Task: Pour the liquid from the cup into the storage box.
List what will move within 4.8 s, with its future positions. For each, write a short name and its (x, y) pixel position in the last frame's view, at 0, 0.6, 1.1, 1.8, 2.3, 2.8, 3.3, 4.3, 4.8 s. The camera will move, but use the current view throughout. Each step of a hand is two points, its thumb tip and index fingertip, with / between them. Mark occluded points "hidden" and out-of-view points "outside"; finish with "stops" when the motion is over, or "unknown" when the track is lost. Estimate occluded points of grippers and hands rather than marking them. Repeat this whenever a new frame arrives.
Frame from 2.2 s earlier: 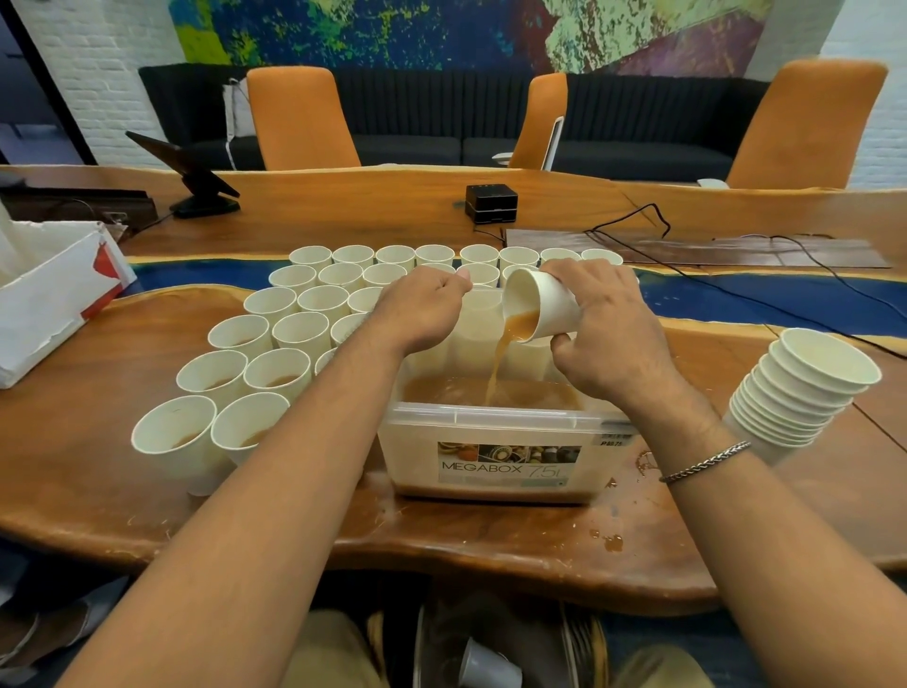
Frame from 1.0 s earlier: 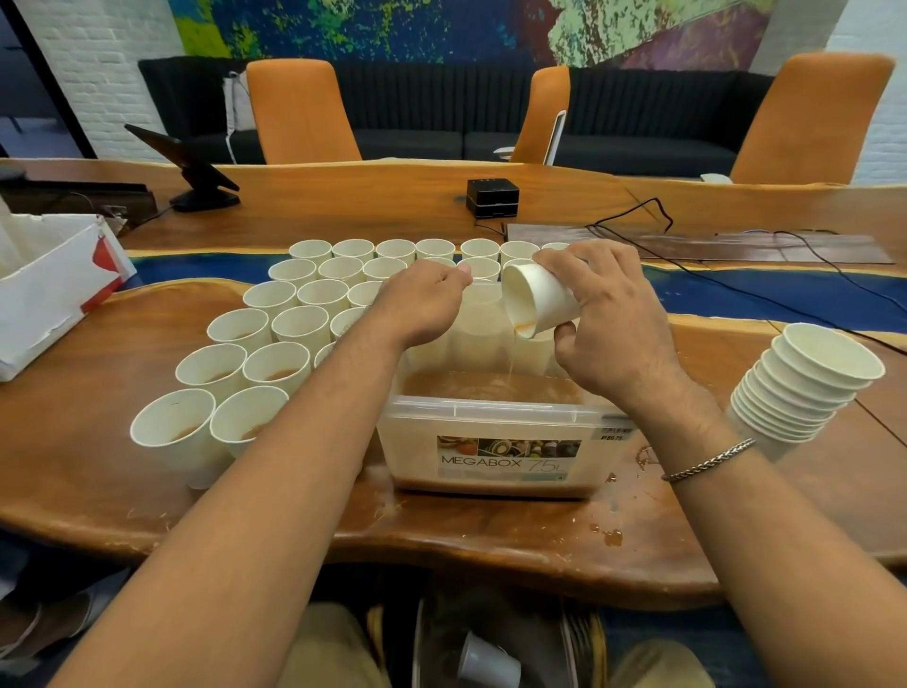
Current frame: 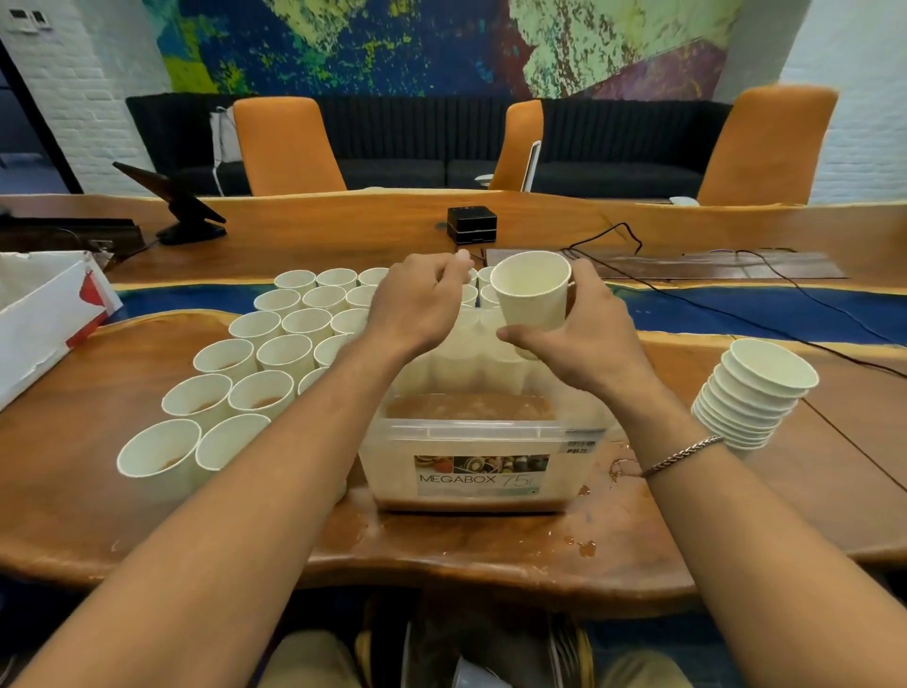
white paper cup: (533, 295) (812, 266) (773, 363) stops
white paper cup: hidden hidden hidden (587, 300) (584, 310) (596, 243) (540, 211) (507, 321) (505, 322)
left hand: (461, 245)/(473, 286) (791, 198)/(785, 254) (734, 265)/(721, 308) (573, 271)/(574, 280) (585, 264)/(582, 271) (580, 217)/(579, 230) (509, 153)/(507, 170) (435, 287)/(438, 316) (439, 293)/(419, 333)
right hand: (499, 327)/(549, 269) (780, 262)/(843, 200) (738, 321)/(799, 261) (609, 273)/(625, 274) (593, 303)/(606, 306) (619, 223)/(626, 229) (508, 222)/(551, 197) (488, 357)/(504, 290) (494, 365)/(506, 300)

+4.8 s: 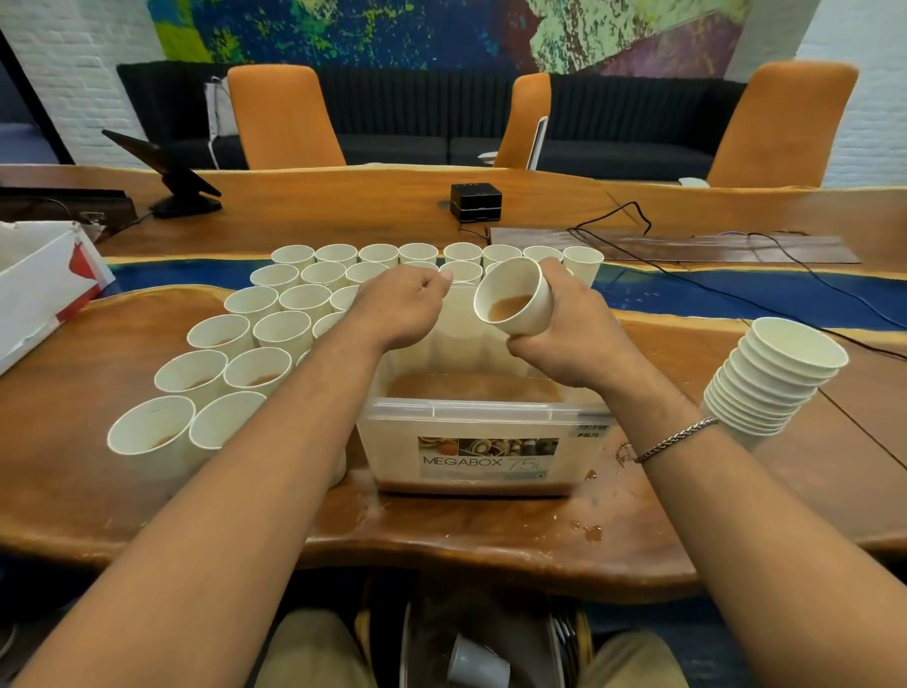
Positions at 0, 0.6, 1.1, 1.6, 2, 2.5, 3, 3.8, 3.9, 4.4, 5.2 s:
white paper cup: (516, 298) (517, 299) (518, 298) (520, 299) (522, 298) (523, 296) (525, 296) (523, 299) (523, 298) (522, 293) (561, 263)
left hand: (445, 268)/(424, 309) (445, 267)/(427, 314) (444, 266)/(431, 314) (443, 267)/(429, 312) (444, 265)/(440, 305) (441, 268)/(426, 309) (441, 269)/(427, 310) (442, 269)/(426, 310) (442, 269)/(427, 311) (443, 268)/(430, 313) (494, 203)/(516, 231)
right hand: (502, 344)/(516, 275) (514, 346)/(523, 278) (515, 345)/(526, 271) (522, 343)/(530, 274) (525, 340)/(531, 267) (531, 336)/(533, 263) (533, 335)/(532, 263) (534, 333)/(528, 259) (531, 332)/(526, 259) (533, 328)/(524, 254) (513, 291)/(570, 238)

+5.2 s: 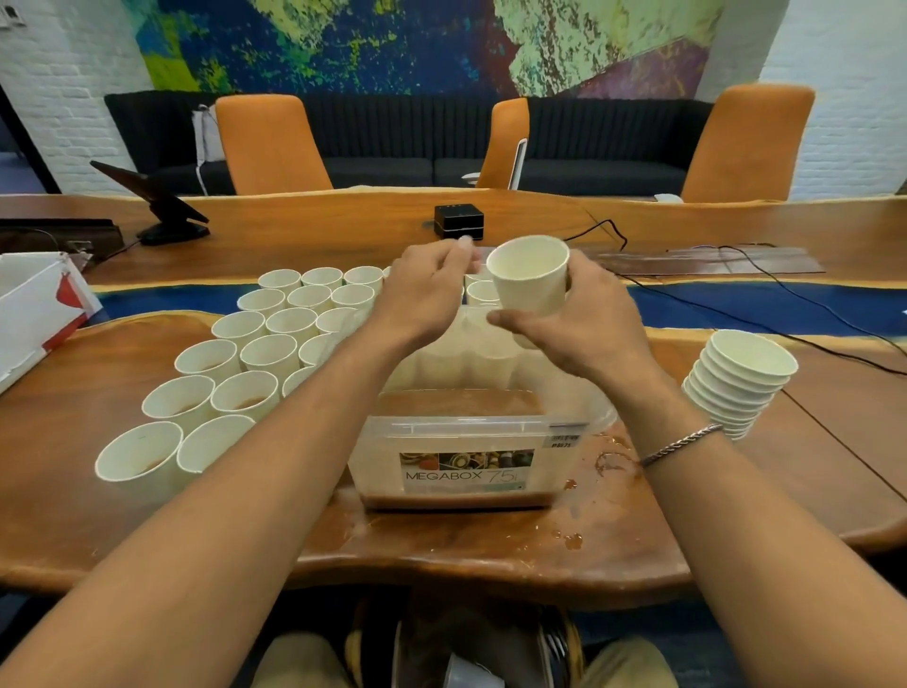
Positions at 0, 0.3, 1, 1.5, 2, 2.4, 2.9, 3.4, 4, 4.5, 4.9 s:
white paper cup: (530, 284) (695, 251) (756, 347) stops
white paper cup: (560, 276) (560, 276) (560, 276) (560, 276) (560, 276) (573, 244) (530, 195) (494, 248) (494, 308) (488, 316) (489, 316)
left hand: (465, 231)/(488, 255) (669, 187)/(678, 231) (730, 240)/(730, 267) (565, 214)/(566, 223) (556, 237)/(551, 243) (553, 217)/(551, 224) (507, 147)/(505, 164) (458, 194)/(464, 216) (418, 305)/(432, 306) (419, 296)/(424, 324) (419, 297)/(431, 301)
right hand: (485, 312)/(539, 260) (649, 269)/(722, 178) (714, 318)/(769, 246) (587, 207)/(589, 216) (568, 281)/(582, 287) (577, 239)/(591, 240) (559, 165)/(561, 177) (454, 258)/(498, 213) (476, 337)/(500, 276) (483, 352)/(495, 294) (489, 353)/(499, 287)

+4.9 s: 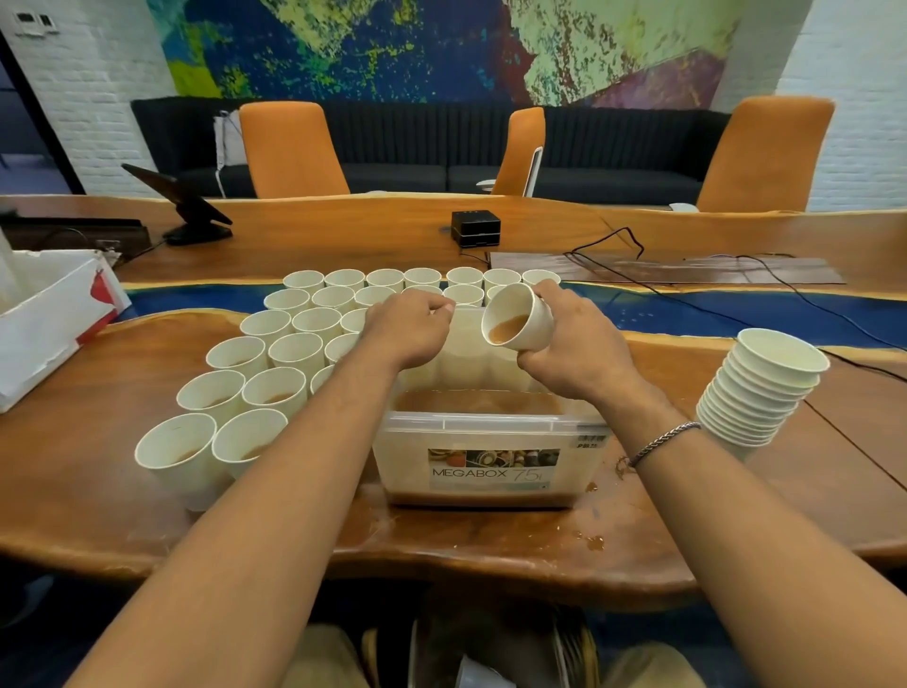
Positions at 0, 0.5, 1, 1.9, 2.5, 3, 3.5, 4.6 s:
white paper cup: (517, 318) (518, 320) (517, 318) (521, 317) (523, 314) (518, 313) (515, 315) (819, 270)
left hand: (446, 299)/(456, 303) (444, 302)/(457, 302) (442, 304)/(454, 301) (445, 305)/(455, 301) (443, 305)/(454, 300) (444, 306)/(456, 300) (445, 305)/(456, 300) (828, 215)/(781, 199)
right hand: (515, 355)/(525, 291) (521, 355)/(527, 289) (520, 354)/(527, 287) (533, 345)/(529, 283) (536, 341)/(527, 279) (532, 347)/(516, 287) (527, 343)/(526, 283) (797, 260)/(853, 213)

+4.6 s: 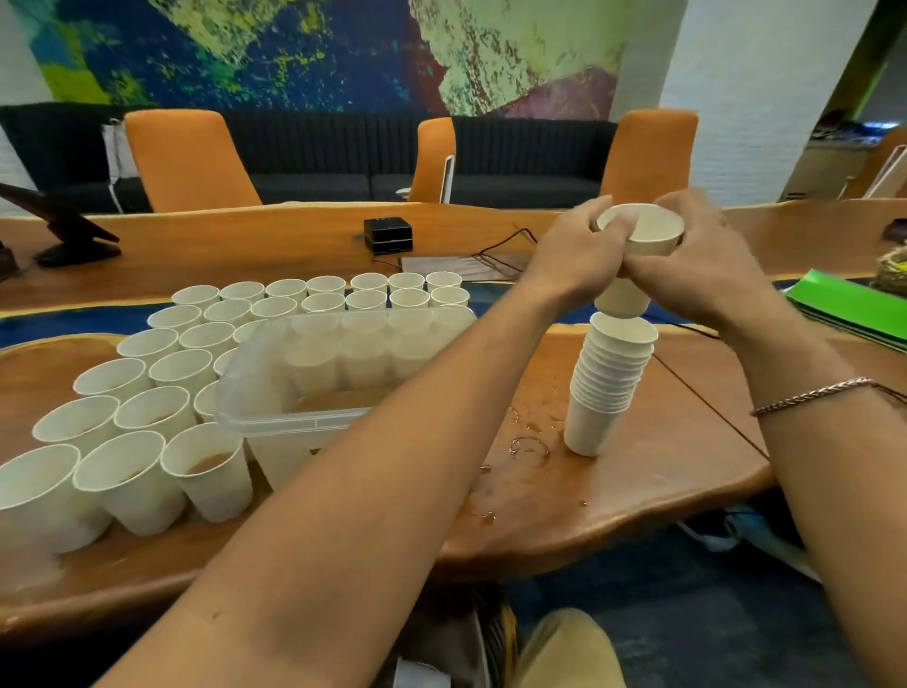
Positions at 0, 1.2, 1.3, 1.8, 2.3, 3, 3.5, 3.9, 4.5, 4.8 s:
white paper cup: (633, 255) (627, 323) stops
white paper cup: hidden (459, 338) (459, 338) (464, 340) (492, 271) (392, 252) (395, 302) (392, 317) (396, 314) (399, 316)
left hand: (627, 210)/(602, 198) (443, 309)/(429, 297) (444, 311)/(430, 300) (450, 313)/(437, 300) (482, 218)/(472, 237) (361, 205)/(364, 215) (324, 262)/(332, 288) (333, 303)/(345, 309) (335, 294)/(338, 322) (336, 292)/(340, 320)
right hand: (608, 248)/(649, 207) (482, 300)/(487, 305) (481, 317)/(490, 319) (490, 334)/(494, 335) (512, 230)/(522, 236) (362, 265)/(399, 235) (375, 322)/(401, 272) (377, 347)/(392, 289) (396, 353)/(402, 290) (402, 352)/(404, 289)

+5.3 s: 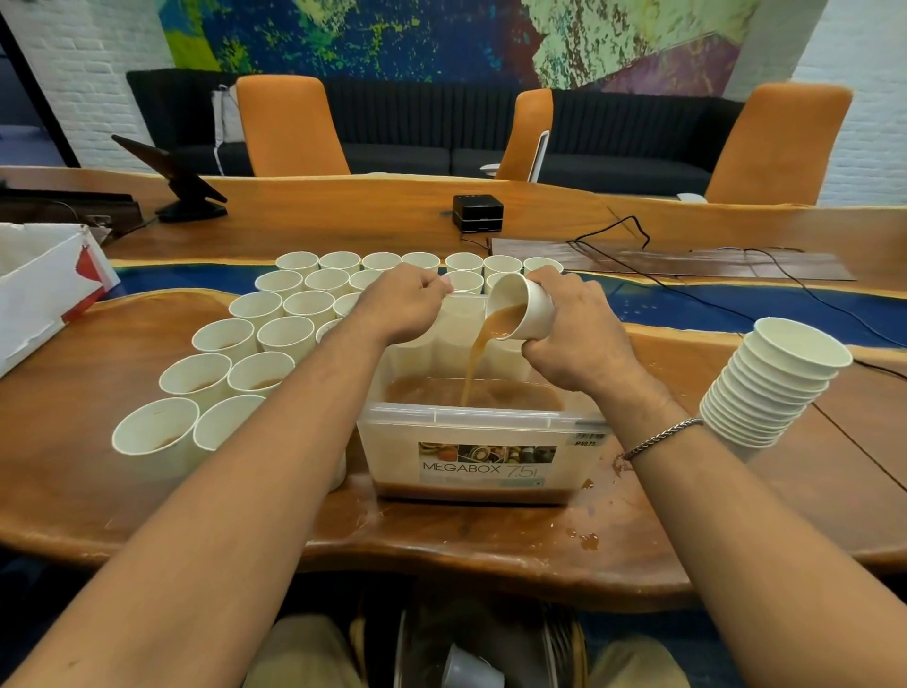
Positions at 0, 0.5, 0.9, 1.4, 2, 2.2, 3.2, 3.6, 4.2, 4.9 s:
white paper cup: (520, 308) (521, 307) (522, 307) (519, 304) (518, 288) (515, 287) (852, 267) (803, 337) stops
left hand: (448, 272)/(448, 301) (446, 273)/(441, 310) (445, 274)/(441, 307) (445, 274)/(439, 307) (445, 276)/(438, 309) (444, 275)/(433, 311) (844, 195)/(828, 194) (759, 218)/(752, 257) (532, 269)/(518, 263) (554, 282)/(548, 275)
right hand: (521, 345)/(528, 274) (525, 345)/(526, 275) (532, 341)/(525, 271) (531, 336)/(520, 264) (527, 327)/(515, 256) (527, 325)/(515, 256) (815, 254)/(881, 207) (750, 262)/(811, 202) (586, 281)/(594, 284) (599, 306)/(604, 306)

